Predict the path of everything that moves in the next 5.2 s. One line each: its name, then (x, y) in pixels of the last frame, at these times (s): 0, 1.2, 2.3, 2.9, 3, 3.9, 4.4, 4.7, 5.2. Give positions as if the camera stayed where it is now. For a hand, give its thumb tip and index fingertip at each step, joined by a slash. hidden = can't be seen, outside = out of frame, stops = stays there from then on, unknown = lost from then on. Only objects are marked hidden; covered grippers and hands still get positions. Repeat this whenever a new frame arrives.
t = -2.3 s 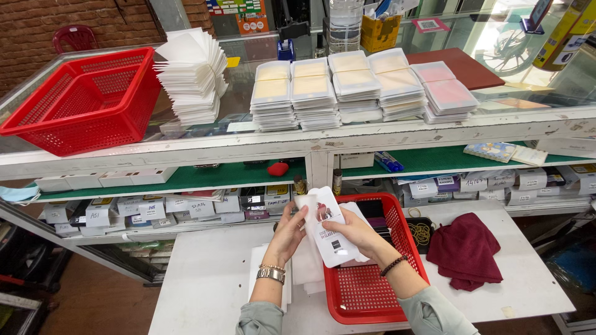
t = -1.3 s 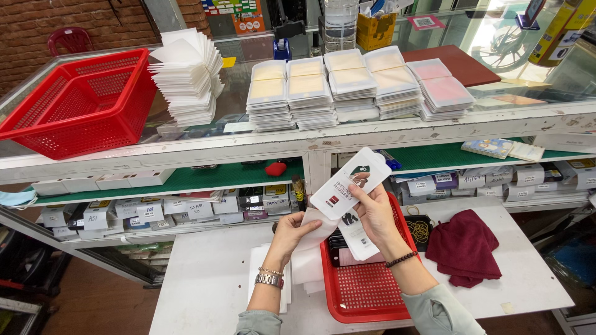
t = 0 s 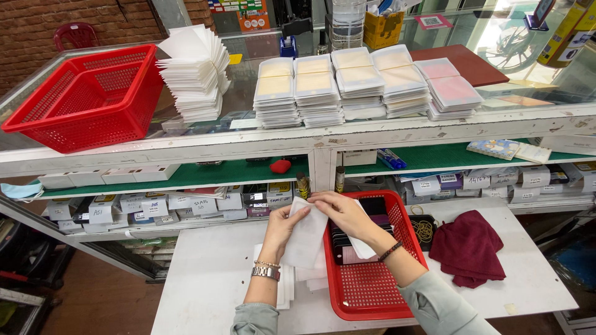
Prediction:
white printed screen protector: (362, 246) (372, 203) (326, 198) hidden hidden hidden hidden hidden hidden
white printed screen protector: hidden (363, 230) (363, 230) (362, 228) (361, 227) (355, 180) (346, 171) (339, 174) (333, 176)
translucent white sleeve: hidden (305, 235) (313, 243) (270, 266) stops
translucent white sleeve: hidden hidden hidden (306, 242) (306, 242) (298, 227) (316, 239) (315, 238) (311, 241)
left hand: (310, 208)/(311, 208) (290, 215)/(289, 229) (311, 221)/(318, 220) (268, 234)/(255, 226) (274, 234)/(258, 221) (297, 210)/(288, 205) (320, 222)/(320, 219) (318, 222)/(318, 217) (314, 220)/(313, 218)
right hand: (318, 204)/(312, 199) (373, 200)/(377, 192) (346, 169)/(346, 154) (349, 233)/(373, 213) (352, 236)/(371, 211) (357, 180)/(362, 172) (354, 176)/(359, 170) (347, 179)/(351, 173) (341, 182)/(344, 173)

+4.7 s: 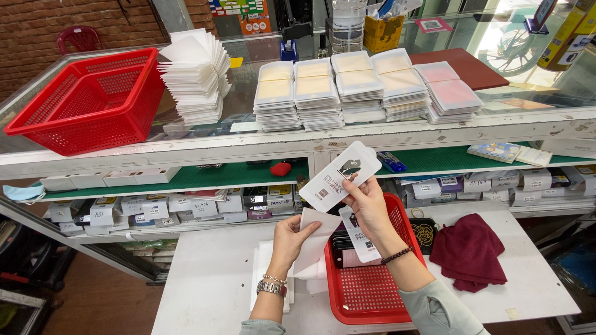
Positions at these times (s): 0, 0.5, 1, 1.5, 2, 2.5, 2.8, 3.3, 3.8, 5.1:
white printed screen protector: (339, 177) (333, 179) (312, 214) hidden hidden hidden hidden hidden hidden hidden
translucent white sleeve: (315, 241) (311, 243) (302, 249) (269, 263) (262, 274) stops
white sleeve with handwriting: hidden hidden hidden (307, 246) (304, 248) (298, 233) (307, 232) (328, 226) (351, 227) (400, 237)
translucent white sleeve: hidden hidden hidden hidden hidden hidden (285, 234) (284, 236) (308, 247) (314, 247)
left hand: (318, 224)/(318, 220) (314, 223)/(313, 221) (303, 229)/(307, 230) (269, 230)/(259, 227) (301, 240)/(290, 237) (292, 227)/(291, 229) (289, 221)/(293, 219) (278, 219)/(280, 217) (303, 225)/(308, 228) (310, 222)/(310, 221)
right hand: (347, 181)/(351, 176) (341, 184)/(344, 176) (319, 215)/(321, 189) (340, 211)/(348, 200) (350, 239)/(365, 216) (315, 230)/(325, 222) (316, 229)/(315, 231) (338, 222)/(339, 215) (357, 220)/(361, 216) (341, 231)/(359, 201)

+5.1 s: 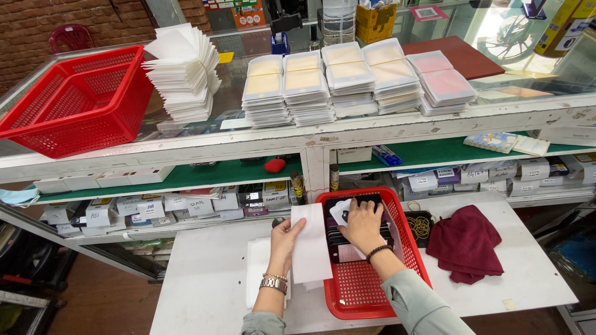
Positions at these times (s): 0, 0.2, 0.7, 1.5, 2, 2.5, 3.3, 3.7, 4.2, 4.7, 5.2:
white printed screen protector: (349, 225) (348, 231) (345, 174) hidden hidden hidden hidden hidden hidden hidden hidden
translucent white sleeve: (311, 243) (309, 246) (314, 246) (295, 244) (276, 266) hidden hidden hidden hidden hidden hidden
bundle of sleeved screen protectors: hidden hidden hidden hidden hidden (276, 271) (273, 269) (262, 240) (265, 240) (266, 246) (311, 208)
left hand: (306, 218)/(307, 217) (299, 216)/(303, 218) (313, 222)/(314, 222) (288, 212)/(289, 211) (270, 238)/(255, 232) (279, 253)/(276, 254) (279, 251)/(276, 250) (265, 238)/(263, 229) (268, 251)/(250, 228) (275, 247)/(267, 236) (314, 204)/(315, 200)
right hand: (338, 226)/(356, 195) (337, 226)/(352, 201) (363, 168)/(364, 162) (329, 192)/(327, 188) (277, 235)/(281, 235) (264, 253)/(269, 258) (267, 249)/(275, 255) (270, 236)/(281, 206) (278, 242)/(281, 217) (276, 252)/(274, 224) (320, 208)/(321, 198)

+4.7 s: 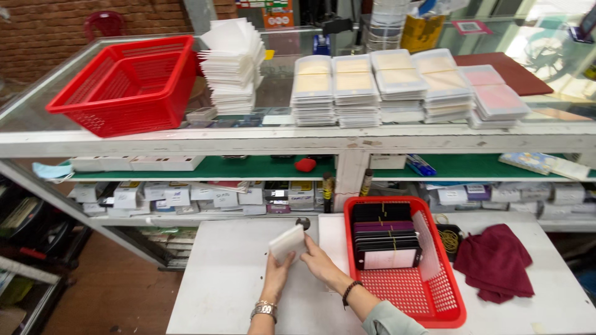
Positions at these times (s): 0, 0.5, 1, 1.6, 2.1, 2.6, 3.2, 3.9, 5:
bundle of sleeved screen protectors: (288, 244) (340, 210) (385, 230) (391, 235) (371, 226) (385, 235) (449, 176) (483, 91) (495, 87)
yellow rubber band: hidden hidden (441, 221) hidden hidden hidden (449, 173) (483, 88) (493, 83)
left hand: (297, 245)/(288, 234) (340, 207)/(340, 203) (384, 226)/(381, 226) (388, 227)/(386, 231) (366, 219)/(372, 218) (391, 225)/(390, 223) (436, 166)/(438, 160) (483, 114)/(458, 93) (201, 84)/(202, 86)
right hand: (297, 251)/(296, 222) (348, 211)/(348, 202) (425, 233)/(424, 230) (420, 212)/(418, 213) (398, 212)/(392, 218) (375, 222)/(369, 222) (456, 187)/(454, 173) (489, 90)/(510, 70) (262, 87)/(263, 94)

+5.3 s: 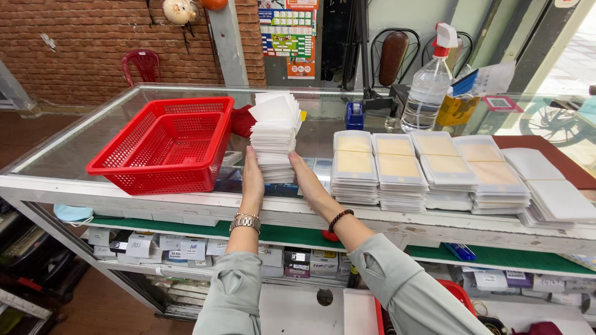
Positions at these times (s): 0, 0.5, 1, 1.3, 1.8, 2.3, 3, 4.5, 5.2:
tall stack of white sleeves: (276, 137) (281, 182) (292, 310) (297, 332) (310, 316) (278, 318) (280, 330) stops
bunch of black-framed screen protectors: hidden hidden outside outside outside outside outside outside (401, 323)
left hand: (249, 143)/(254, 141) (237, 178)/(256, 182) (265, 297)/(276, 278) (277, 309)/(281, 297) (306, 305)/(286, 297) (288, 313)/(285, 273) outside outside (401, 319)/(402, 318)
right hand: (291, 150)/(284, 148) (318, 180)/(305, 190) (310, 305)/(307, 286) (301, 325)/(298, 309) (306, 306)/(293, 308) (374, 305)/(375, 296) outside (455, 287)/(454, 288) (411, 325)/(396, 321)

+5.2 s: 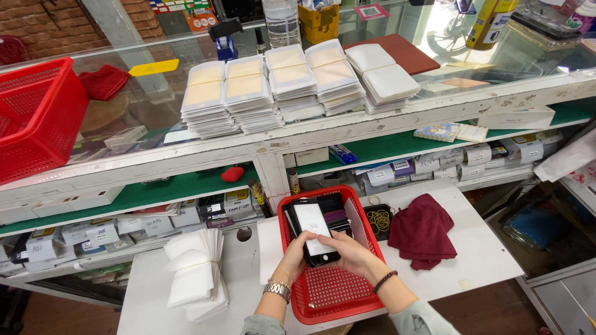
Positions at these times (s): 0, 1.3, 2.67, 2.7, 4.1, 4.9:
black-framed screen protector: hidden (318, 218) (285, 200) (285, 200) hidden hidden
black-framed screen protector: hidden hidden hidden hidden (329, 217) (305, 182)
translucent white sleeve: (270, 247) (271, 248) (271, 259) (271, 260) (257, 285) (257, 285)
left hand: (315, 230)/(321, 230) (267, 243)/(257, 246) (271, 231)/(278, 235) (271, 231)/(278, 236) (264, 232)/(257, 230) (276, 225)/(280, 225)
right hand: (320, 231)/(312, 233) (318, 226)/(336, 212) (294, 191)/(294, 172) (296, 184)/(297, 164) (323, 213)/(333, 202) (305, 194)/(305, 180)

